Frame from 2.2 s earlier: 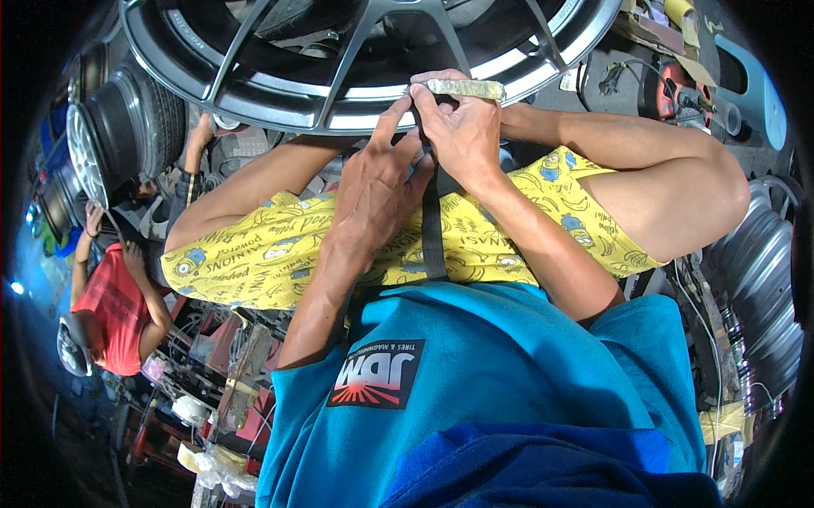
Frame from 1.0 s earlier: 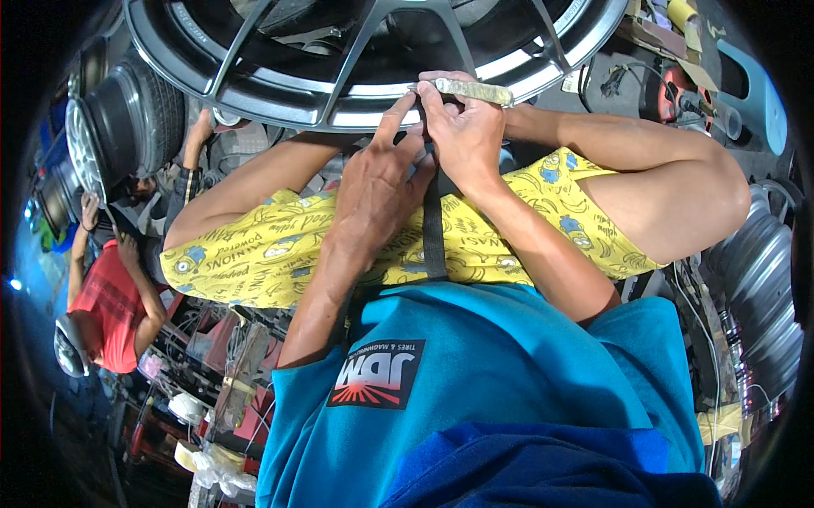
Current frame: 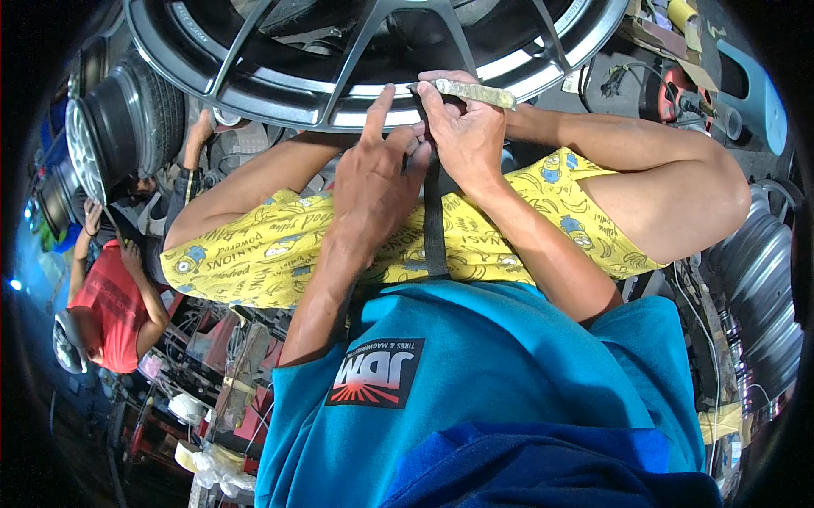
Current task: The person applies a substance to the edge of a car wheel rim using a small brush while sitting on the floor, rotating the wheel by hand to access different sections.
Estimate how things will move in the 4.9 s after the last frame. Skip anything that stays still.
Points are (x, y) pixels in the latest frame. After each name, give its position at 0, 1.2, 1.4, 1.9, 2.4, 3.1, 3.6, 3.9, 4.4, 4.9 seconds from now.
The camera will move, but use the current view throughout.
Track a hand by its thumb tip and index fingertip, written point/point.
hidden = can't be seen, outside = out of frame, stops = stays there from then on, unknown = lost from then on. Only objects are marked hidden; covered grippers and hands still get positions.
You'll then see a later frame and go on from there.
left hand: (419, 148)/(413, 133) (425, 155)/(421, 132) (425, 155)/(421, 132) (424, 153)/(416, 137) (422, 156)/(413, 143) (421, 159)/(416, 142) (420, 159)/(415, 143) (420, 158)/(414, 141) (419, 151)/(413, 134) (423, 153)/(406, 153)

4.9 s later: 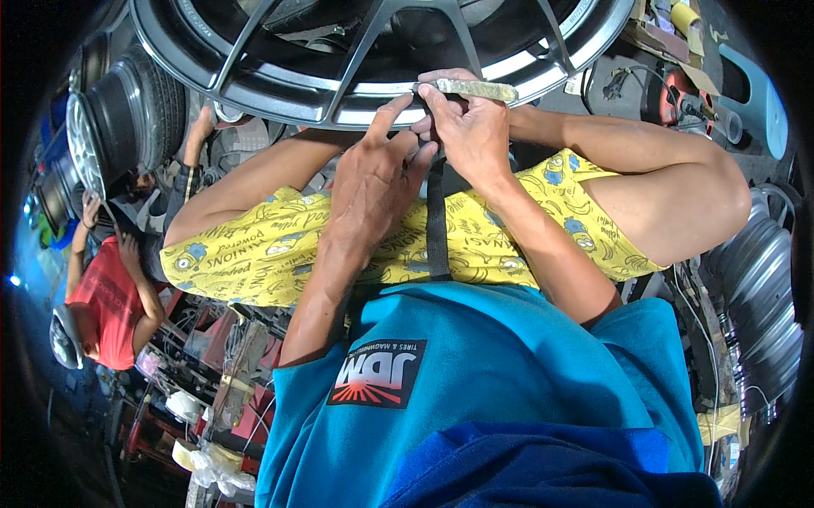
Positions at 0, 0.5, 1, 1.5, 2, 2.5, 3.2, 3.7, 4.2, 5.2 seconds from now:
small hand tool with yellowish tape-wrapped handle: (472, 89) (469, 91) (467, 85) (475, 90) (473, 84) (474, 83) (478, 88) (520, 104) (462, 97) (457, 93)
left hand: (426, 153)/(409, 153) (427, 154)/(410, 152) (429, 153)/(412, 152) (420, 144)/(410, 136) (424, 156)/(407, 158) (426, 160)/(412, 156) (429, 158)/(413, 158) (435, 156)/(412, 157) (432, 159)/(410, 162) (432, 160)/(408, 166)
right hand: (425, 89)/(422, 83) (424, 91)/(418, 88) (419, 89)/(416, 86) (426, 85)/(423, 80) (426, 82)/(424, 80) (427, 83)/(424, 83) (427, 86)/(425, 82) (466, 97)/(465, 87) (426, 93)/(419, 84) (422, 94)/(416, 86)

